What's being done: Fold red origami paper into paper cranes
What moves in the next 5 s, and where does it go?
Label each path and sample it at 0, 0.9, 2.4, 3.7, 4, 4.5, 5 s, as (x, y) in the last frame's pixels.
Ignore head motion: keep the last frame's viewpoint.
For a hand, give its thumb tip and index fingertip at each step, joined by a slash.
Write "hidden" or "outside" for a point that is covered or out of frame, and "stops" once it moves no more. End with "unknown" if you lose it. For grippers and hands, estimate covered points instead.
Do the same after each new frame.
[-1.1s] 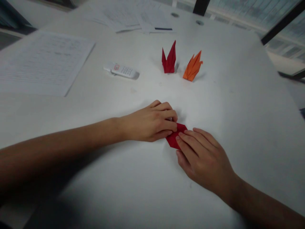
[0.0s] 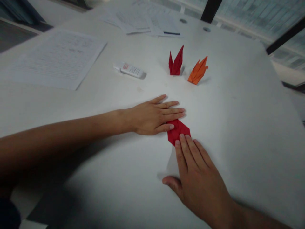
left hand: (171, 128)/(187, 117) (172, 137)/(186, 120) (177, 132)/(176, 130) (169, 133)/(181, 129) (173, 130)/(178, 129) (172, 130)/(174, 130) (175, 128)/(175, 129)
right hand: (161, 179)/(176, 144) (185, 139)/(187, 141) (185, 135)/(185, 135) (183, 139)/(178, 135) (180, 135)/(180, 133) (181, 136)/(178, 131) (185, 131)/(179, 128)

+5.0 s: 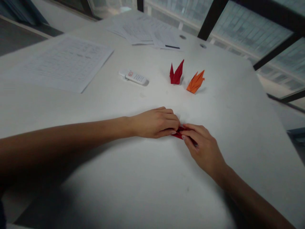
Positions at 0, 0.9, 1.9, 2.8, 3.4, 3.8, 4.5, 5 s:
red origami paper: (179, 132) (179, 133) (193, 129) (190, 126) (189, 125) (186, 132) (189, 131) (189, 131)
left hand: (176, 133)/(175, 133) (175, 136)/(181, 131) (192, 136)/(185, 134) (192, 132)/(178, 121) (191, 130)/(184, 130) (189, 126)/(184, 116) (181, 133)/(187, 125) (181, 133)/(188, 125)
right hand: (185, 135)/(179, 133) (187, 134)/(181, 134) (194, 130)/(196, 127) (193, 130)/(195, 129) (193, 128)/(193, 129) (192, 129)/(198, 126) (195, 135)/(192, 122) (194, 136)/(193, 123)

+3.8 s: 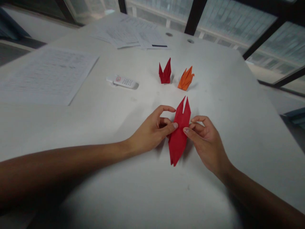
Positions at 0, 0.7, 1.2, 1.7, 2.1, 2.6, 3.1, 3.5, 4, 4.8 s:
red origami paper: (180, 131) (183, 130) (182, 130) (182, 129) (180, 131) (179, 133) (177, 127) (183, 122) (184, 119) (185, 119)
left hand: (181, 125)/(177, 115) (174, 133)/(180, 124) (174, 133)/(181, 124) (180, 131)/(178, 130) (180, 129)/(179, 111) (181, 127)/(177, 122) (178, 123)/(171, 112) (182, 136)/(181, 126) (175, 129)/(183, 127) (182, 132)/(176, 116)
right hand: (185, 128)/(191, 124) (189, 133)/(184, 120) (189, 134)/(186, 121) (186, 131)/(187, 127) (185, 130)/(184, 122) (185, 130)/(188, 123) (182, 137)/(182, 128) (187, 133)/(187, 128) (190, 132)/(188, 131) (186, 130)/(190, 118)

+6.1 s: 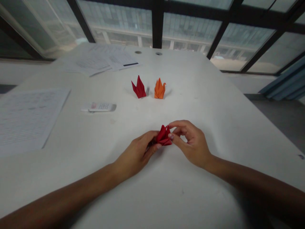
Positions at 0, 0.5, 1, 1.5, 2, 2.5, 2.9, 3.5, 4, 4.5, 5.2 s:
left hand: (160, 145)/(163, 139) (161, 145)/(163, 139) (162, 146)/(163, 142) (161, 147)/(162, 146) (156, 146)/(160, 129) (161, 148)/(163, 144) (161, 145)/(164, 143) (158, 140)/(155, 127) (165, 152)/(161, 136) (166, 153)/(161, 151) (161, 142)/(157, 129)
right hand: (169, 136)/(168, 129) (167, 137)/(171, 132) (169, 137)/(170, 136) (171, 140)/(169, 138) (170, 137)/(172, 136) (170, 135)/(171, 136) (170, 137)/(170, 137) (166, 144)/(167, 132) (167, 142)/(168, 136) (167, 142)/(173, 140) (167, 143)/(172, 139)

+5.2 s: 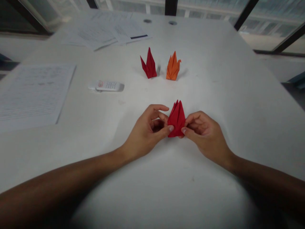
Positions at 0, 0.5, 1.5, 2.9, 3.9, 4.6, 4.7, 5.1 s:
red origami paper: (177, 120) (176, 120) (177, 122) (176, 133) (179, 129) (175, 108) stops
left hand: (174, 128)/(169, 114) (175, 129)/(173, 117) (175, 131)/(173, 126) (169, 132)/(170, 121) (173, 129)/(168, 132) (155, 103)/(151, 111) (154, 103)/(150, 110) (153, 107)/(148, 114)
right hand: (180, 129)/(186, 126) (182, 129)/(183, 114) (182, 127)/(184, 124) (184, 134)/(179, 128) (187, 127)/(189, 127) (195, 114)/(200, 117) (196, 113)/(201, 116) (197, 110)/(204, 113)

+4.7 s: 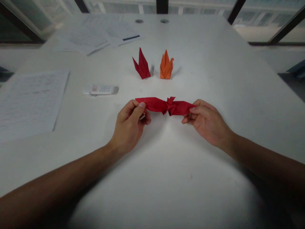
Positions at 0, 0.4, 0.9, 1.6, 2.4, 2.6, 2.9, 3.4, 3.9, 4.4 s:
red origami paper: (169, 106) (169, 106) (174, 107) (172, 115) (177, 126) (175, 136) (167, 135) (167, 132) (168, 135) (168, 138)
left hand: (147, 103)/(144, 111) (147, 107)/(142, 114) (150, 113)/(145, 118) (158, 116)/(155, 110) (151, 111)/(155, 110) (164, 133)/(171, 123) (169, 135)/(168, 135) (169, 130)/(162, 135) (170, 133)/(164, 136) (169, 137)/(164, 139)
right hand: (190, 111)/(196, 113) (192, 108)/(199, 110) (198, 105)/(204, 107) (191, 110)/(197, 111) (194, 113)/(196, 115) (190, 121)/(191, 122) (181, 120)/(184, 118) (175, 136)/(168, 125) (177, 130)/(171, 125) (178, 131)/(177, 132)

